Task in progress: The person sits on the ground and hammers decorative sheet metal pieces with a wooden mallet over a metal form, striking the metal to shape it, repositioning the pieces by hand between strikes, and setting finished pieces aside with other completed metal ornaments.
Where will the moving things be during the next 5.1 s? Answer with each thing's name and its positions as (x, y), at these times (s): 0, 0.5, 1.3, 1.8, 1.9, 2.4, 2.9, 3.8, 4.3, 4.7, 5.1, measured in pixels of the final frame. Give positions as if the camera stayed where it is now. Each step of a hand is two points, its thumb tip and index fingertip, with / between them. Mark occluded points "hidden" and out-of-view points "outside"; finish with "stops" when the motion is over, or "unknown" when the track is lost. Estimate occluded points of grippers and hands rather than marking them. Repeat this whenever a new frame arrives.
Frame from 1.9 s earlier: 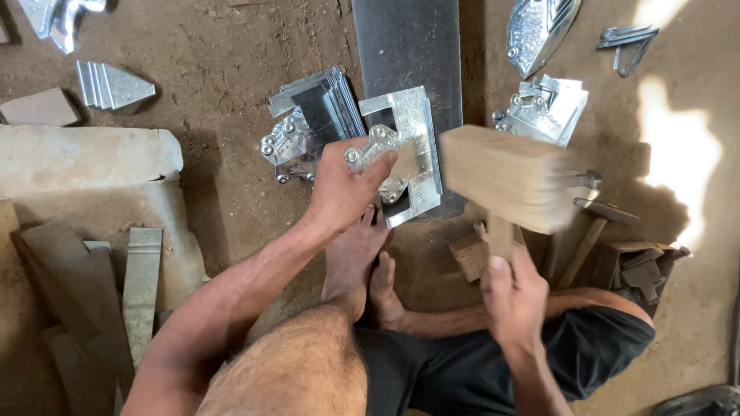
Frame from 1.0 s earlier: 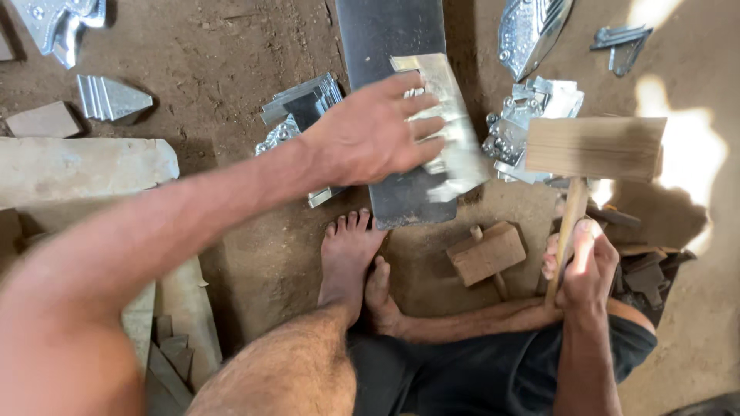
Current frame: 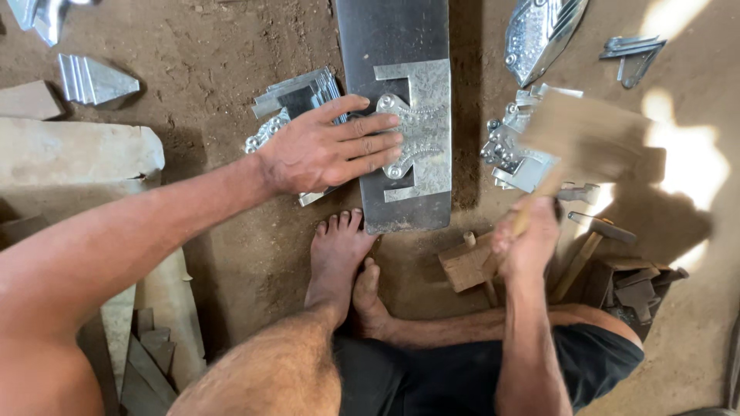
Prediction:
large wooden mallet: (584, 144) (546, 102) (611, 141) (547, 161) (591, 205) (561, 219) (498, 110) (495, 227) (437, 265) (441, 266) (468, 267)
embossed sheet metal ornament: (419, 129) (419, 132) (401, 147) (404, 148) (404, 148) (402, 152) (400, 153) (402, 149) (537, 148) stops
embossed sheet metal ornament: (291, 102) (291, 102) (291, 102) (291, 102) (291, 102) (291, 102) (291, 102) (291, 102) (291, 102) (291, 102) (269, 165)
left hand: (362, 153)/(398, 141) (372, 157)/(411, 149) (375, 143)/(355, 157) (377, 145)/(361, 158) (377, 148)/(362, 162) (377, 150)/(360, 167) (377, 148)/(356, 169) (376, 149)/(360, 166) (412, 123)/(399, 65) (290, 165)/(243, 104) (249, 172)/(243, 169)
right hand: (529, 193)/(504, 202) (516, 158)/(500, 182) (524, 226)/(562, 177) (504, 246)/(521, 202) (522, 268)/(548, 225) (501, 275)/(517, 239) (484, 223)/(503, 181) (484, 301)/(498, 278) (448, 326)/(462, 307) (452, 324)/(460, 307) (464, 331)/(462, 318)

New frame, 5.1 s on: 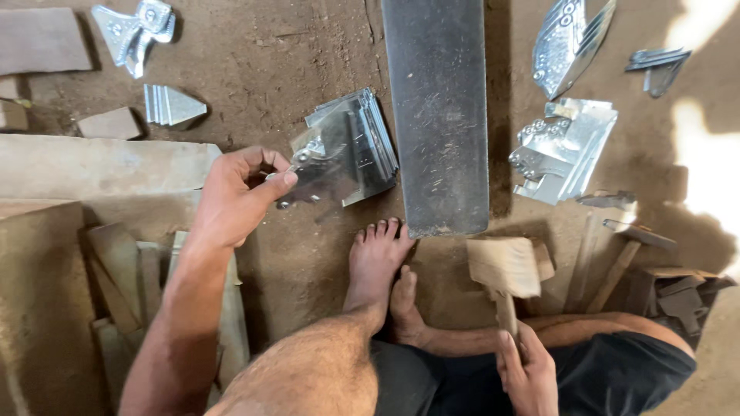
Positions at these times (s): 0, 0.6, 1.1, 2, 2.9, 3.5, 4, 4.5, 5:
large wooden mallet: (504, 270) (571, 206) (529, 165) (510, 167) (518, 132) (543, 189) (504, 128) (538, 182) (593, 221)
embossed sheet metal ornament: (330, 156) (419, 136) (409, 135) (405, 139) (409, 150) (412, 153) (412, 152) (414, 153) (417, 157)
left hand: (299, 172)/(294, 169) (418, 143)/(407, 139) (408, 132)/(396, 140) (400, 139)/(397, 149) (403, 155)/(403, 154) (404, 156)/(408, 154) (404, 155)/(407, 153) (406, 157)/(407, 164) (407, 160)/(407, 169)
right hand: (503, 334)/(499, 322) (523, 288)/(543, 265) (493, 261)/(512, 229) (492, 260)/(505, 232) (503, 242)/(519, 210) (515, 273)/(522, 245) (501, 226)/(506, 200) (513, 248)/(521, 223) (536, 278)/(539, 246)

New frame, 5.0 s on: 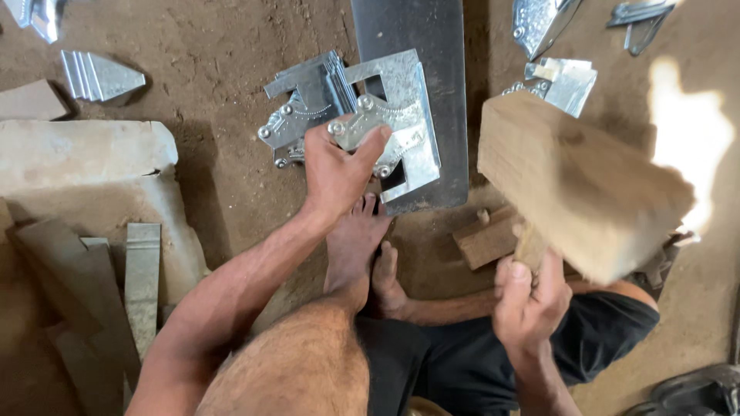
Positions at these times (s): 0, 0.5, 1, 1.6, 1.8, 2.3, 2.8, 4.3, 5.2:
large wooden mallet: (576, 188) (554, 97) (557, 126) (563, 121) (631, 100) (594, 56) (572, 110) (515, 128) (507, 137)
embossed sheet metal ornament: (393, 127) (390, 123) (447, 102) (445, 100) (444, 99) (442, 98) (422, 116) (415, 119) (415, 120)
left hand: (383, 130)/(383, 140) (382, 125)/(382, 127) (393, 138)/(427, 124) (392, 138)/(417, 126) (393, 136)/(419, 123) (391, 134)/(412, 121) (397, 110)/(384, 124) (404, 121)/(377, 132) (403, 124)/(384, 128)
right hand: (519, 248)/(521, 216) (524, 201)/(508, 184) (547, 190)/(523, 185) (551, 181)/(527, 181) (555, 166)/(533, 164) (537, 133)/(519, 129) (534, 197)/(549, 159) (524, 222)/(530, 183) (516, 231)/(537, 192)

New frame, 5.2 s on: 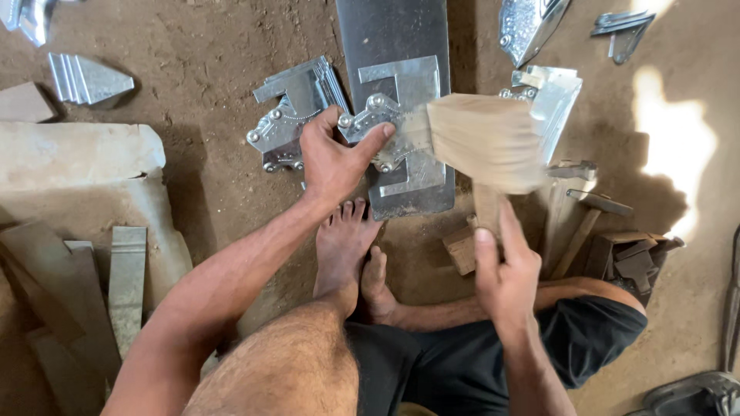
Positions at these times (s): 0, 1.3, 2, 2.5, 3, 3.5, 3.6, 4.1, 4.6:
large wooden mallet: (488, 146) (453, 243) (471, 244) (560, 180) (493, 150) (464, 115) (511, 97) (480, 163) (532, 226)
embossed sheet metal ornament: (399, 127) (532, 103) stops
embossed sheet metal ornament: (289, 116) (289, 116) (274, 118) (387, 112) (392, 128) (390, 138) (388, 141) stops
left hand: (387, 131)/(369, 135) (312, 141)/(261, 87) (252, 154)/(231, 135) (374, 110)/(375, 104) (379, 126)/(377, 120) (375, 141)/(370, 136) (372, 137)/(357, 128) (373, 145)/(376, 147) (373, 148)/(377, 151)
right hand: (497, 239)/(517, 200) (460, 313)/(465, 294) (471, 313)/(475, 289) (496, 253)/(514, 217) (472, 243)/(493, 210) (472, 213)/(493, 177) (480, 211)/(505, 176) (484, 250)/(493, 224) (484, 267)/(489, 255)

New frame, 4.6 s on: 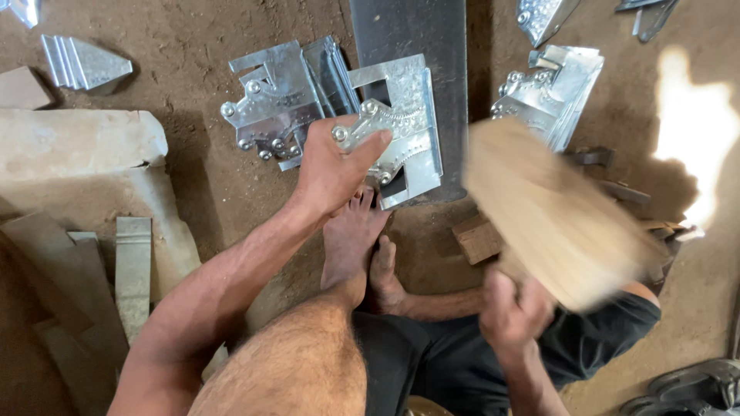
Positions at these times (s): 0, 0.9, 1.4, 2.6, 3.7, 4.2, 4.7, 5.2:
large wooden mallet: (555, 217) (483, 115) (579, 225) (580, 119) (598, 53) (601, 81) (545, 28) (591, 85)
embossed sheet metal ornament: (393, 129) (394, 134) (392, 133) (429, 87) (430, 89) (462, 93) (410, 104) (414, 102)
left hand: (386, 135)/(390, 138) (384, 139)/(367, 129) (384, 140)/(385, 145) (395, 118)/(435, 104) (389, 113)/(424, 95) (425, 86)/(437, 75) (393, 103)/(376, 112) (393, 102)/(363, 116)
right hand: (502, 260)/(507, 247) (497, 213)/(513, 174) (515, 268)/(519, 252) (550, 180)/(533, 172) (540, 122)/(531, 112) (538, 161)/(573, 123) (518, 153)/(546, 98) (534, 189)/(562, 133)

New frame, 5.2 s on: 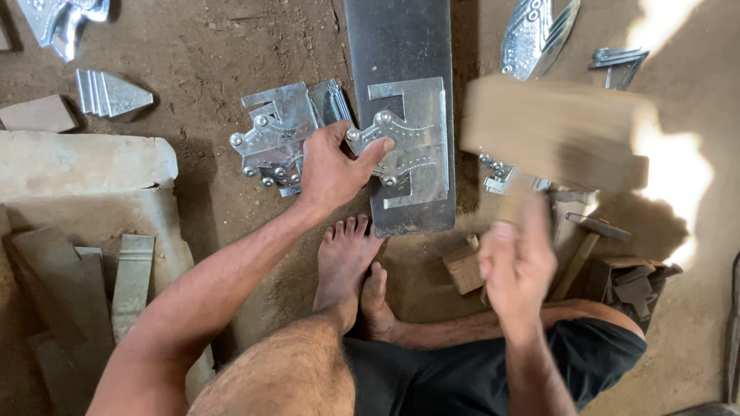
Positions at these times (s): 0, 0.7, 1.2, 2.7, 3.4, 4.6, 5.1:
large wooden mallet: (555, 139) (553, 190) (508, 103) (441, 269) (535, 264) (526, 165) (473, 138)
embossed sheet metal ornament: (407, 142) (403, 145) (403, 146) (527, 149) stops
embossed sheet metal ornament: (277, 133) (277, 133) (277, 133) (277, 133) (363, 151) (396, 158) (394, 164)
left hand: (386, 143)/(359, 154) (388, 145)/(361, 158) (387, 144)/(359, 159) (297, 160)/(243, 108) (302, 170)/(291, 153) (384, 167)/(382, 177) (383, 174)/(383, 182)
right hand: (509, 226)/(533, 178) (504, 260)/(531, 218) (489, 215)/(514, 173) (455, 333)/(468, 309) (498, 320)/(499, 298) (489, 251)/(497, 214) (471, 233)/(481, 201)

